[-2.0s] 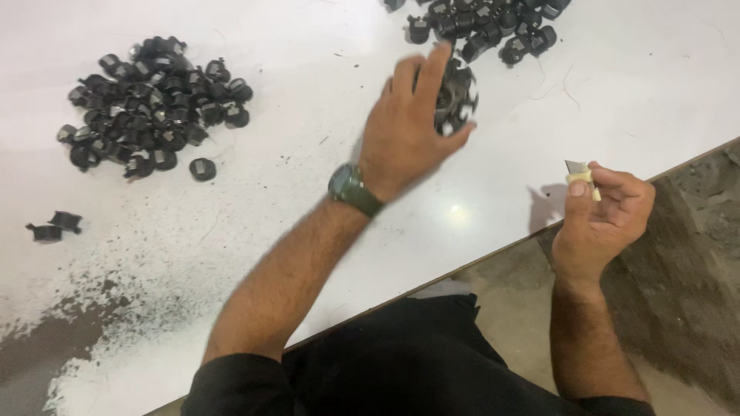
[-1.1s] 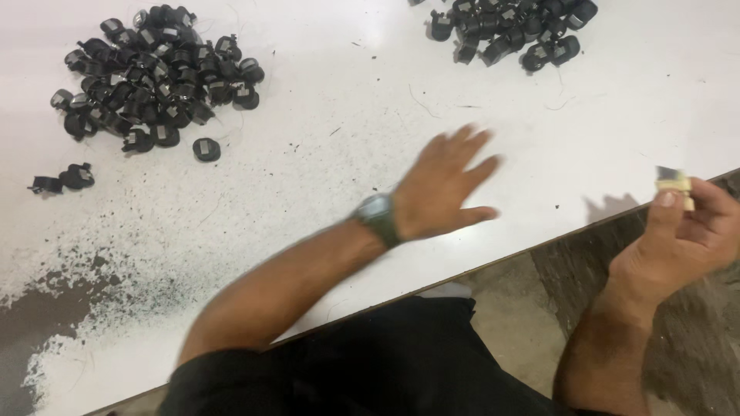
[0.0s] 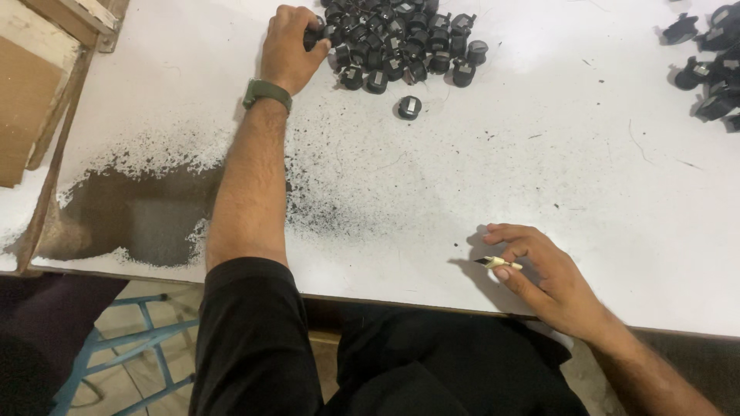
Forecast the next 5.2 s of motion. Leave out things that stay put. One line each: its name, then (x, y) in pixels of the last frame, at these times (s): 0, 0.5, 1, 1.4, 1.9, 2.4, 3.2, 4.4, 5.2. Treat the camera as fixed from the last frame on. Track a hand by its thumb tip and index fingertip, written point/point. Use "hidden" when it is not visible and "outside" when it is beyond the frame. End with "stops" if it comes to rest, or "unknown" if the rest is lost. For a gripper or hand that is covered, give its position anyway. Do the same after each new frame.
small utility knife with taped handle: (495, 262) (507, 265) (514, 265) (576, 264) (552, 268) (485, 279) (490, 264) (481, 313) (470, 303)
small black coil: hidden hidden hidden hidden (415, 237) (411, 265) (469, 284) stops
small black coil: (409, 107) (409, 107) (409, 107) (459, 199) (468, 213) stops
left hand: (342, 28)/(330, 5) (339, 31)/outside (412, 148)/(421, 113) (466, 252)/(487, 220) (407, 245)/(391, 231) (405, 271)/(409, 255) (447, 301)/(451, 288) (454, 294)/(456, 287) (446, 300)/(451, 291)
right hand: (497, 271)/(500, 265) (507, 274)/(511, 270) (516, 273)/(519, 271) (574, 274)/(573, 270) (552, 278)/(558, 276) (485, 310)/(486, 291) (468, 301)/(483, 275) (474, 311)/(479, 305) (473, 307)/(470, 305)

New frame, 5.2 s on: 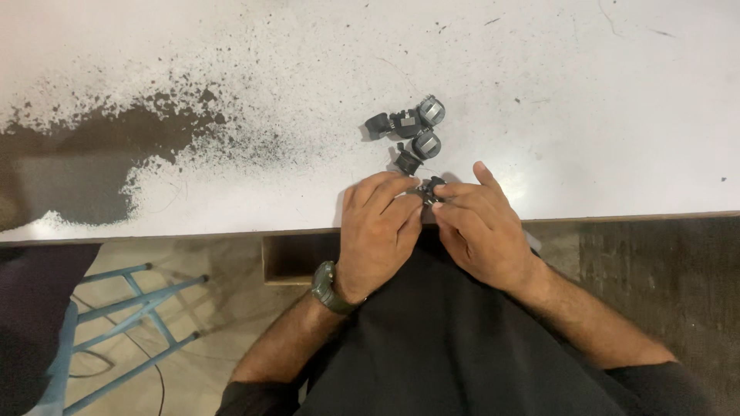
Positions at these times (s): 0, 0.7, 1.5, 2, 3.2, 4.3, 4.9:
small utility knife with taped handle: (441, 208) (466, 181) (464, 188) (463, 211) (483, 153) (460, 165) (456, 168)
small black coil: (432, 190) (445, 201) (443, 203) (442, 207) (636, 12) stops
small black coil: (425, 144) (425, 144) (425, 144) (425, 144) (438, 182) (441, 189) (450, 193)
left hand: (416, 208)/(419, 196) (421, 207)/(432, 188) (426, 207)/(424, 197) (426, 216)/(416, 211) (425, 193)/(440, 167) (422, 206)/(426, 195) (435, 202)/(439, 192)
right hand: (445, 213)/(440, 209) (450, 221)/(453, 194) (444, 223)/(451, 199) (451, 225)/(452, 213) (474, 196)/(470, 165) (445, 210)/(449, 177) (443, 213)/(448, 179)

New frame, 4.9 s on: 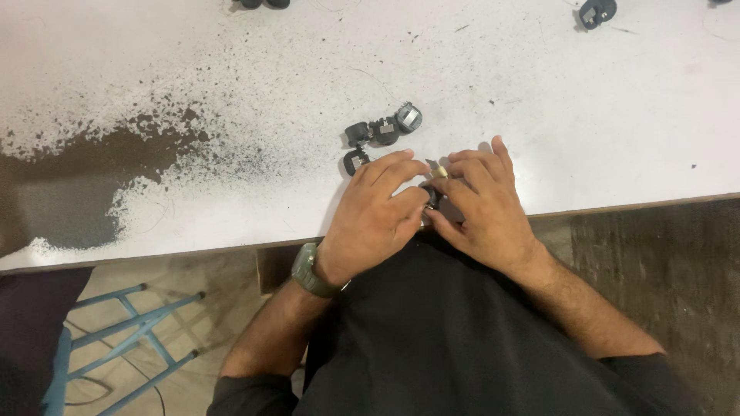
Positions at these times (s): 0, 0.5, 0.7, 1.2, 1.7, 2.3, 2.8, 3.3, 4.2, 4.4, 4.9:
small utility knife with taped handle: (439, 171) (443, 170) (445, 171) (470, 201) (448, 219) (445, 221) (436, 218) (464, 168) (452, 183) stops
left hand: (420, 206)/(423, 196) (399, 239)/(401, 218) (424, 219)/(429, 195) (424, 214)/(419, 202) (419, 217)/(418, 206) (416, 209)/(414, 204) (413, 215)/(415, 204) (422, 201)/(419, 184) (415, 212)/(412, 203) (412, 217)/(411, 210) (412, 212)/(405, 208)
right hand: (430, 216)/(432, 182) (426, 214)/(435, 180) (432, 212)/(437, 181) (458, 218)/(461, 208) (441, 219)/(445, 211) (440, 223)/(442, 217) (436, 218)/(433, 217) (444, 213)/(451, 182) (433, 219)/(443, 196) stops

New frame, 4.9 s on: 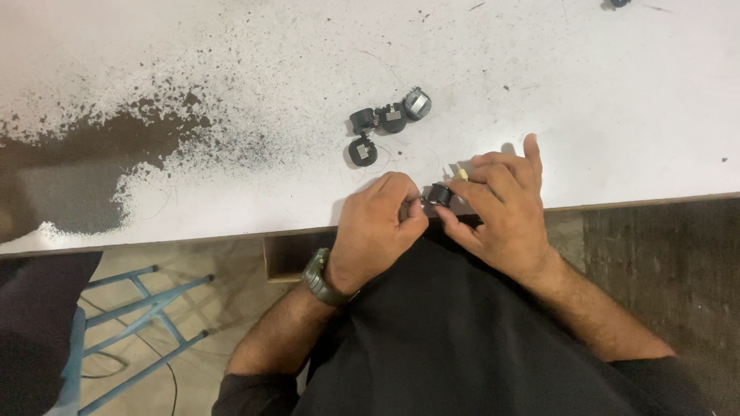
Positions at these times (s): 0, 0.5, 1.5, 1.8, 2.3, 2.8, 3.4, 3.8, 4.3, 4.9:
small utility knife with taped handle: (461, 173) (454, 220) (451, 170) (449, 161) (463, 164) (454, 213) (449, 216) (441, 212) (464, 183) (452, 167)
small black coil: (438, 195) (440, 197) outside stops
small black coil: (363, 151) (363, 151) (389, 167) (423, 179) (433, 181) stops
left hand: (418, 204)/(411, 199) (427, 207)/(419, 204) (401, 180)/(381, 156) (427, 201)/(408, 168) (415, 199)/(415, 192) (420, 204)/(419, 195) (420, 197)/(418, 193) (416, 202)/(416, 195) (406, 191)/(403, 174) (412, 204)/(414, 192)
right hand: (443, 211)/(451, 185) (448, 221)/(454, 210) (450, 204)/(441, 184) (434, 200)/(440, 173) (444, 205)/(454, 178) (445, 211)/(446, 201) (441, 214)/(441, 204) (440, 212)/(438, 211) (449, 196)/(442, 187) (433, 205)/(442, 179)

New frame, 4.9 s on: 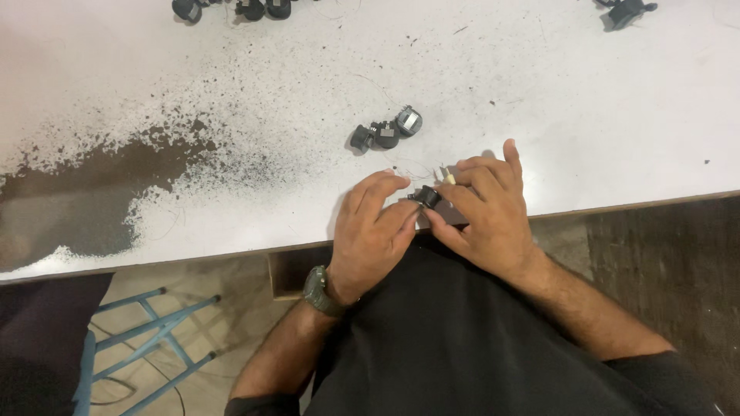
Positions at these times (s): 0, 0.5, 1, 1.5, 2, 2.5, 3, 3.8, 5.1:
small utility knife with taped handle: (449, 178) (451, 180) (453, 182) (440, 212) (439, 224) (519, 210) (435, 83) (444, 168) (462, 167)
small black coil: (428, 196) (430, 199) (428, 201) (425, 202) (422, 205) (508, 154) (633, 76) stops
small black coil: (408, 121) (408, 121) (408, 121) (408, 121) (408, 121) (408, 121) (408, 119) (430, 198) (432, 190)
left hand: (412, 215)/(413, 203) (409, 214)/(407, 203) (408, 207)/(401, 202) (410, 213)/(401, 209) (409, 218)/(400, 213) (415, 194)/(409, 193) (366, 190)/(353, 146) (425, 217)/(432, 177) (408, 225)/(397, 212)
right hand: (432, 215)/(440, 190) (433, 218)/(440, 192) (437, 219)/(441, 197) (436, 227)/(433, 218) (430, 225)/(432, 216) (508, 197)/(517, 191) (430, 131)/(427, 101) (448, 216)/(439, 183) (442, 210)/(455, 185)

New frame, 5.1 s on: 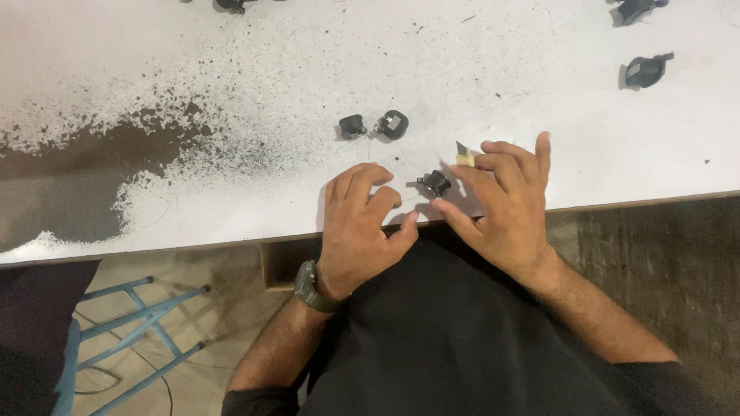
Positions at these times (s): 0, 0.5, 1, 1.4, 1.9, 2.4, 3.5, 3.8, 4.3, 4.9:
small utility knife with taped handle: (465, 159) (453, 209) (453, 211) (453, 213) (452, 212) (454, 213) (455, 215) (453, 212) stops
left hand: (409, 217)/(399, 204) (428, 205)/(429, 179) (421, 202)/(424, 192) (428, 201)/(433, 186) (425, 201)/(427, 195) (420, 204)/(417, 196) (427, 197)/(427, 189) (421, 200)/(418, 192) stops
right hand: (443, 203)/(457, 178) (446, 212)/(451, 202) (445, 211)/(447, 202) stops

